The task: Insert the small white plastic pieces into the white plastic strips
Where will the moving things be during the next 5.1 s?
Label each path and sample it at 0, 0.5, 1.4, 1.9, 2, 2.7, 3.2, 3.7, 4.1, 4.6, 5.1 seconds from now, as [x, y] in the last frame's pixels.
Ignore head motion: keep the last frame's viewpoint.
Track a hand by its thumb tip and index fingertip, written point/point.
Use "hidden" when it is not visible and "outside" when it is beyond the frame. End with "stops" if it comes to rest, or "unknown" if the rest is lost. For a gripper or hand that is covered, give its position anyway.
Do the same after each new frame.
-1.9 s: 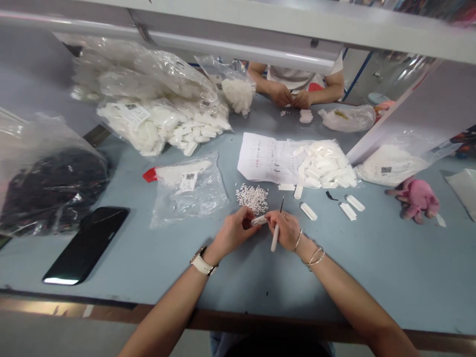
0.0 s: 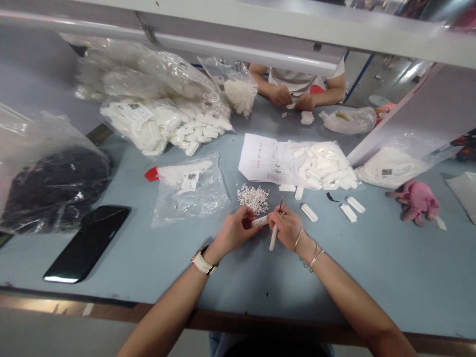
white-handled pick tool: [274, 233] [275, 233] [278, 224] [281, 223] [281, 222] [286, 221] [289, 227] [284, 235] [281, 240] [282, 239] [283, 222]
right hand: [272, 218]/[270, 228] [270, 221]/[272, 228] [272, 213]/[276, 219] [278, 215]/[279, 218] [279, 215]/[279, 218] [276, 213]/[285, 217] [271, 218]/[286, 221] [271, 222]/[280, 229] [272, 226]/[271, 233] [275, 226]/[271, 230] [280, 219]/[281, 217]

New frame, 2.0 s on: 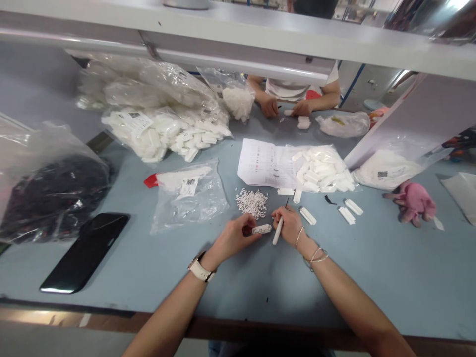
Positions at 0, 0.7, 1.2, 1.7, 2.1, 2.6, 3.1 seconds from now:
white-handled pick tool: [280, 226] [285, 224] [288, 231] [283, 238] [281, 243] [281, 243] [282, 225]
right hand: [278, 219]/[278, 222] [275, 216]/[284, 221] [270, 222]/[285, 224] [270, 226]/[279, 233] [271, 230]/[270, 237] [274, 230]/[270, 234] [279, 223]/[280, 220]

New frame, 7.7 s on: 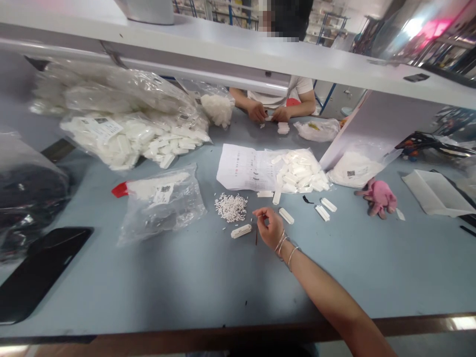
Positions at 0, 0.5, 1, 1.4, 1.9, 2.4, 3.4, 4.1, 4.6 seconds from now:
white-handled pick tool: hidden hidden [232, 210] [260, 236] [265, 224] [267, 225] [255, 242] [253, 238] [257, 235]
right hand: [261, 217]/[256, 217] [261, 217]/[256, 218] [257, 222]/[260, 216] [259, 229]/[255, 226] [256, 217]/[256, 217] [253, 220]/[258, 219] [248, 230]/[246, 237] [252, 227]/[243, 232] [252, 224]/[250, 228]

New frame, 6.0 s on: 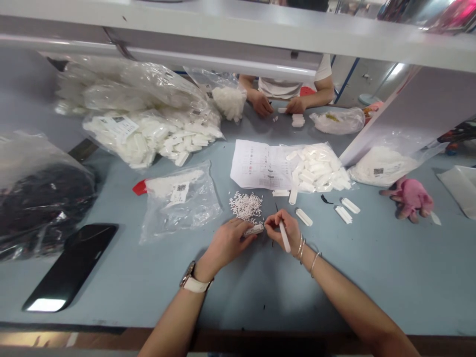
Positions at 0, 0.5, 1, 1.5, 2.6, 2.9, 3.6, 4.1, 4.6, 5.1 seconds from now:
white-handled pick tool: [283, 233] [280, 239] [276, 241] [273, 247] [294, 232] [295, 228] [295, 231] [293, 233] [288, 234] [294, 233]
right hand: [267, 227]/[277, 225] [264, 230]/[273, 232] [265, 230]/[269, 236] [263, 232]/[265, 241] [283, 219]/[276, 226] [287, 218]/[277, 234] [281, 220]/[277, 236] [277, 219]/[276, 238] [271, 220]/[273, 236] [279, 218]/[276, 237]

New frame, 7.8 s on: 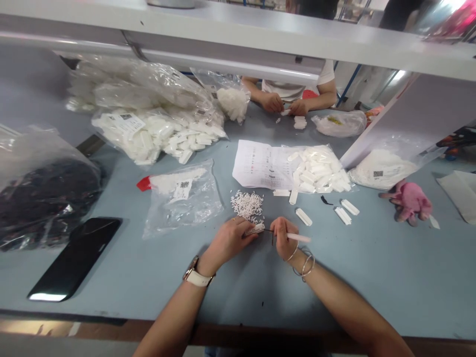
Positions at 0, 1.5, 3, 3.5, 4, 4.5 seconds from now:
right hand: [280, 220]/[273, 235] [275, 217]/[271, 233] stops

